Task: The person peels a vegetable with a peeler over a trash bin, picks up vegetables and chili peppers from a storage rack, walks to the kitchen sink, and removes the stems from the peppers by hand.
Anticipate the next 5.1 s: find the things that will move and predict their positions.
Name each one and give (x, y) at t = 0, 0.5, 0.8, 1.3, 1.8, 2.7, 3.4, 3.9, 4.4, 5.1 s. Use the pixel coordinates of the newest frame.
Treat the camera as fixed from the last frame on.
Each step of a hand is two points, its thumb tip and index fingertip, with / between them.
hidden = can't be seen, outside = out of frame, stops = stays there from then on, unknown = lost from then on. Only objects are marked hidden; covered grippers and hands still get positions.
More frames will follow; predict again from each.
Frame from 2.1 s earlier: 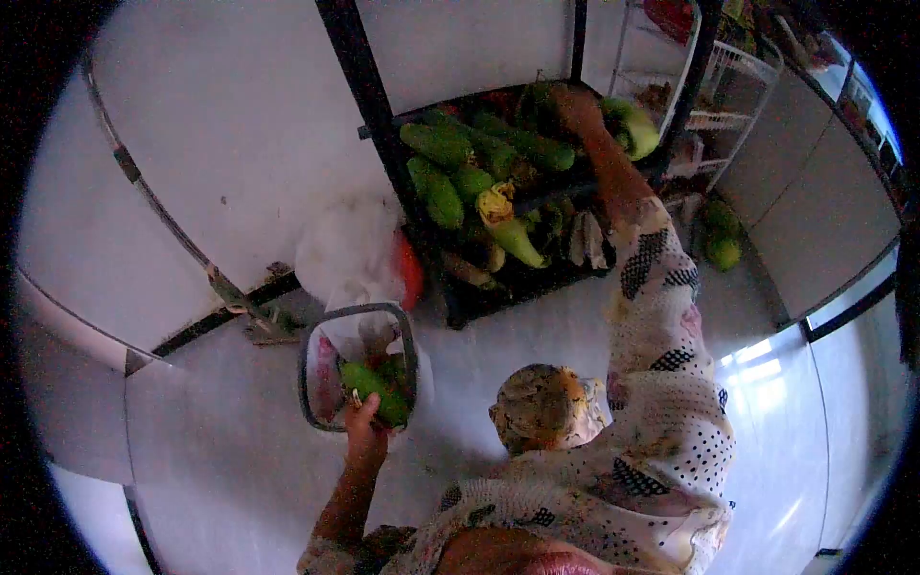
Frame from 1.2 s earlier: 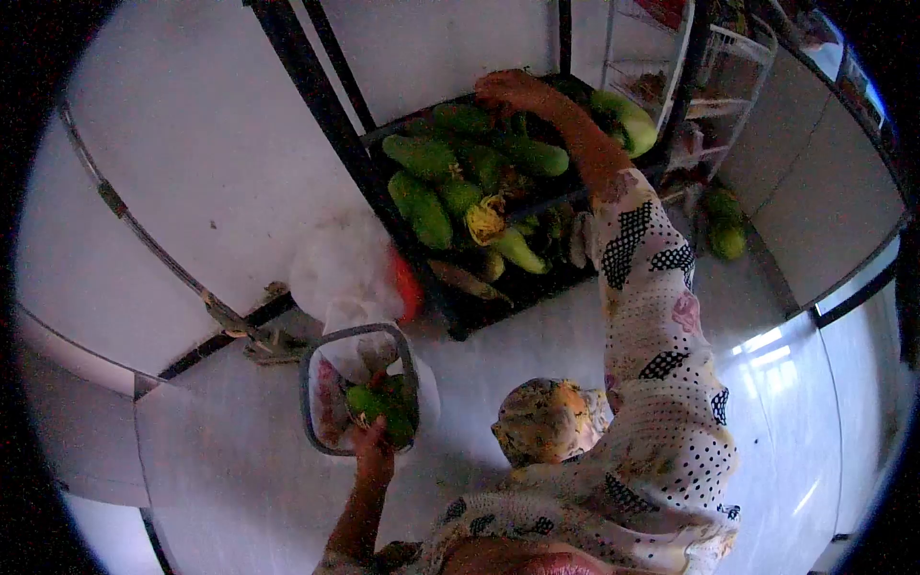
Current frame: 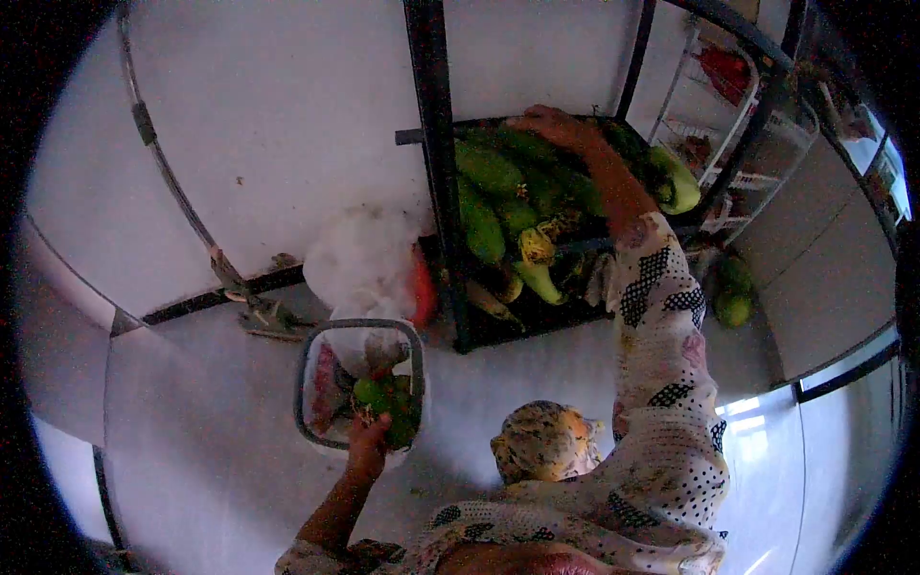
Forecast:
short green cucumber: (381, 402) (383, 415) (386, 418) (374, 417) (360, 411) (362, 408) (365, 406) (365, 406) (368, 400) (360, 408)
pale pink Y-shaped peeler: (367, 415) (363, 423) (363, 422) (350, 420) (338, 415) (341, 406) (341, 406) (343, 404) (347, 399) (338, 410)
stubby dark green cucumber: (525, 144) (560, 103) (516, 141) (499, 134) stops
green chili pepper: hidden hidden hidden hidden hidden hidden hidden (635, 172) (602, 110) hidden
left hand: (385, 417)/(381, 404) (382, 425)/(379, 412) (387, 431)/(382, 420) (378, 432)/(369, 416) (356, 417)/(357, 407) (356, 409)/(358, 401) (360, 408)/(367, 401) (360, 405)/(366, 398) (367, 404)/(368, 394) (358, 417)/(358, 399)
right hand: (519, 124)/(527, 124) (552, 94)/(545, 80) (500, 124)/(506, 122) (579, 141)/(611, 115) (561, 157)/(585, 131) (586, 142)/(593, 137) (639, 226)/(645, 189) (652, 182)/(652, 171) (640, 119)/(637, 116) (654, 106)/(650, 103)

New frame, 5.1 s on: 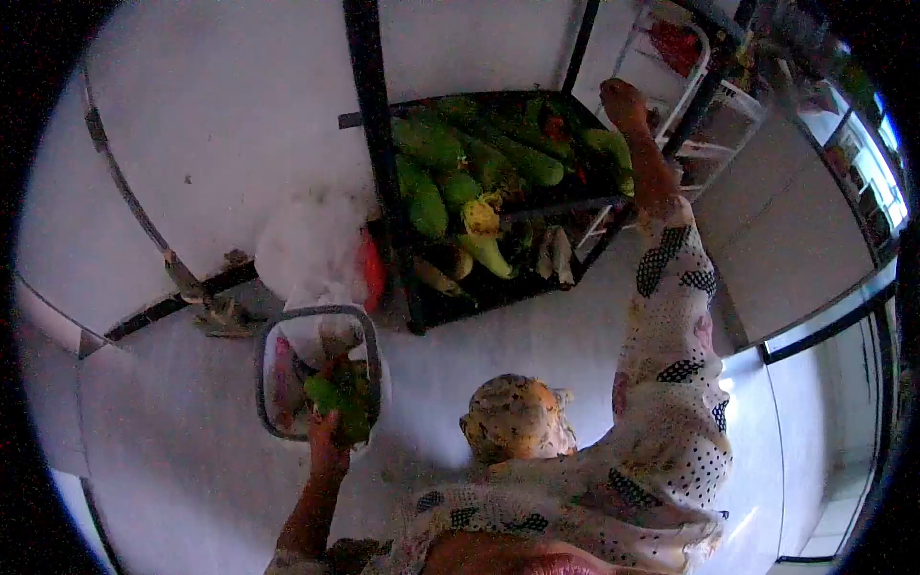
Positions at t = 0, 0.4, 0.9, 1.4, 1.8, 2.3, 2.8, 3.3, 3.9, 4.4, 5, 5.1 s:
short green cucumber: (336, 405) (321, 429) (335, 449) (349, 436) (306, 397) (235, 318) (241, 265) (288, 239) (274, 244) (320, 251) (317, 251) (307, 248)
pale pink Y-shaped peeler: (315, 410) hidden hidden hidden (288, 408) (236, 338) (243, 289) (283, 246) (259, 268) (301, 270) (307, 281) (301, 279)
left hand: (336, 415)/(333, 397) (335, 446)/(319, 428) (338, 460)/(323, 439) (347, 449)/(343, 433) (304, 405)/(302, 387) (236, 321)/(229, 308) (221, 257)/(233, 249) (301, 247)/(300, 237) (264, 248)/(274, 232) (328, 253)/(320, 236) (285, 270)/(321, 246) (281, 277)/(307, 241)

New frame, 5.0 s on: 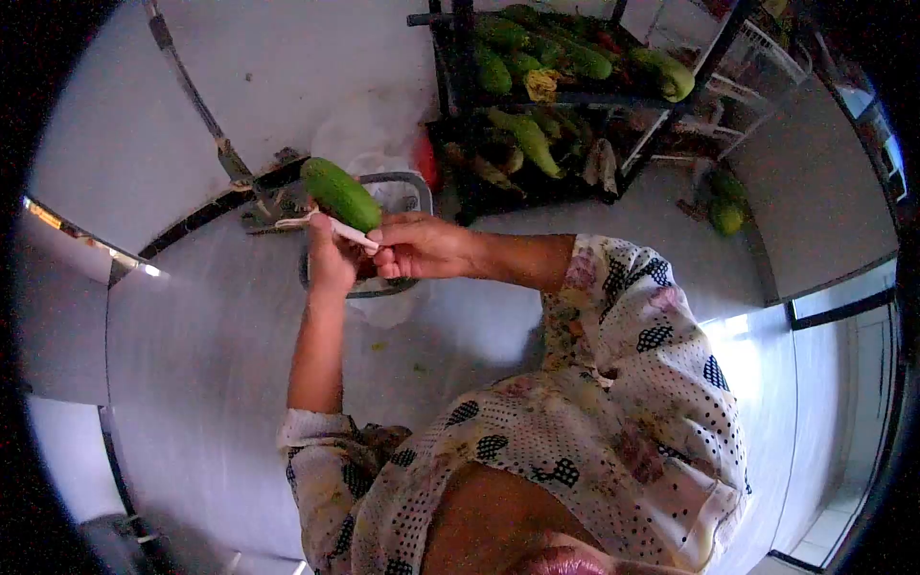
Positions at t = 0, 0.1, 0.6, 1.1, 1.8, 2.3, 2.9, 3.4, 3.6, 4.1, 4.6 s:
short green cucumber: (341, 196) (331, 193) (310, 216) (323, 220) (336, 235) (326, 268) (302, 273) (302, 284) (298, 307) (289, 322) (292, 323)
pale pink Y-shaped peeler: (331, 226) (325, 224) (334, 197) (358, 192) (356, 238) (351, 251) (352, 226) (324, 268) (321, 280) (314, 286) (347, 250)
left hand: (309, 215)/(345, 191) (306, 222)/(330, 186) (336, 242)/(291, 195) (326, 227)/(313, 208) (306, 218)/(330, 222) (310, 256)/(320, 252) (278, 266)/(292, 269) (303, 284)/(297, 267) (296, 314)/(287, 297) (274, 326)/(286, 318) (274, 329)/(278, 315)
right hand: (374, 233)/(365, 242) (372, 233)/(361, 242) (384, 221)/(361, 220) (384, 191)/(377, 193) (370, 239)/(374, 226) (359, 246)/(370, 238) (356, 221)/(372, 209) (331, 264)/(343, 252) (326, 273)/(337, 261) (320, 278)/(333, 263) (348, 243)/(361, 230)

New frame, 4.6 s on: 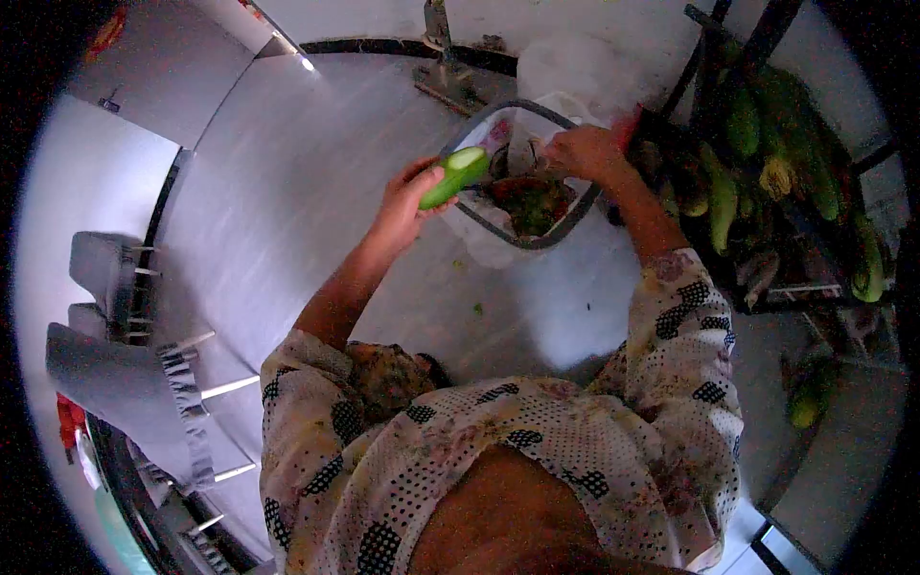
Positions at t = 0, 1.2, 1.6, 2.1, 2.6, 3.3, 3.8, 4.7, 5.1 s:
pale pink Y-shaped peeler: (538, 154) (472, 185) (520, 153) (484, 167) (469, 185) (484, 178) (520, 165) (510, 158) (524, 154)
left hand: (435, 169)/(443, 161) (448, 173)/(453, 174) (430, 168)/(443, 175) (436, 172)/(442, 172) (433, 171)/(446, 177) (429, 168)/(452, 183) (430, 173)/(448, 182) (429, 169)/(451, 177) (430, 174)/(453, 187)
right hand: (544, 150)/(560, 148) (485, 184)/(496, 174) (529, 153)/(544, 153) (494, 170)/(507, 163) (484, 189)/(496, 180) (497, 178)/(509, 174) (528, 164)/(546, 163) (524, 161)/(537, 155) (527, 152)/(550, 155)

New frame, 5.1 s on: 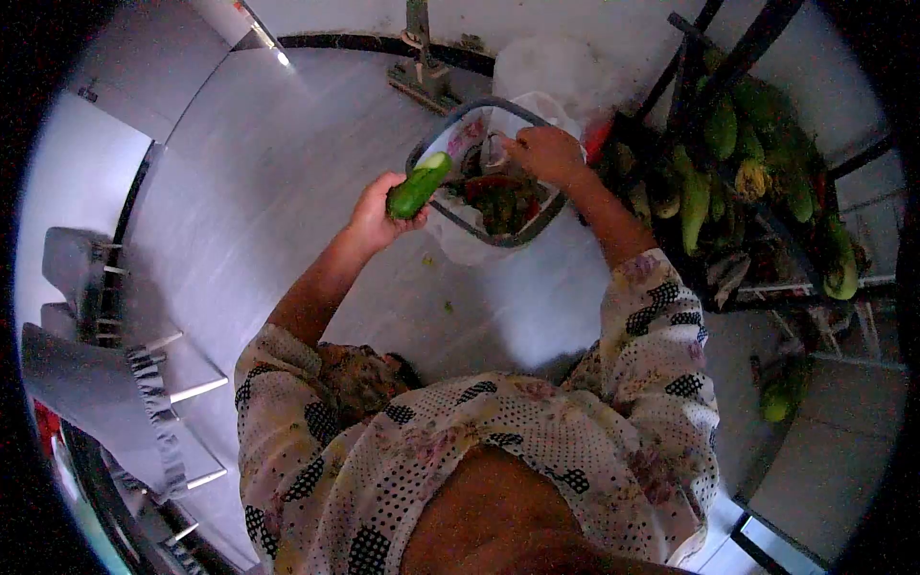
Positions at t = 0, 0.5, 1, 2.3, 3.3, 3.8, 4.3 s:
pale pink Y-shaped peeler: (496, 149) (443, 189) (478, 154) (442, 187) (486, 163) (454, 178) (472, 182)
right hand: (499, 148)/(522, 151) (452, 193)/(469, 182) (488, 155)/(507, 153) (454, 192)/(475, 181) (495, 170)/(511, 162) (465, 184)/(485, 175) (483, 186)/(498, 178)

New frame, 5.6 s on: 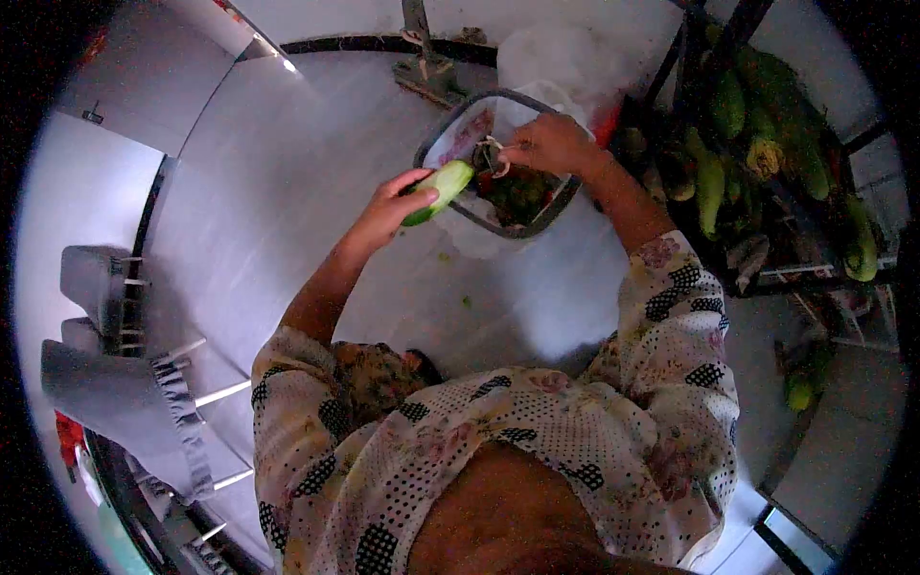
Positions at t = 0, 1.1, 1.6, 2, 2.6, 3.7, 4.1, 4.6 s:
short green cucumber: (437, 191) (442, 179) (428, 168) (434, 172) (435, 178) (402, 177) (405, 185) (422, 216)
pale pink Y-shaped peeler: (494, 155) (513, 159) (505, 163) (475, 159) (470, 167) (491, 148) (467, 144) (459, 178)
left hand: (435, 193)/(433, 173) (435, 197)/(431, 162) (414, 188)/(415, 155) (416, 188)/(426, 163) (433, 202)/(428, 170) (387, 171)/(413, 165) (386, 176)/(417, 169) (437, 214)/(445, 206)
right hand: (504, 160)/(521, 153) (516, 157)/(532, 152) (505, 162)/(523, 155) (480, 148)/(496, 164) (480, 166)/(497, 159) (499, 146)/(515, 147) (472, 144)/(490, 153) (471, 178)/(489, 172)

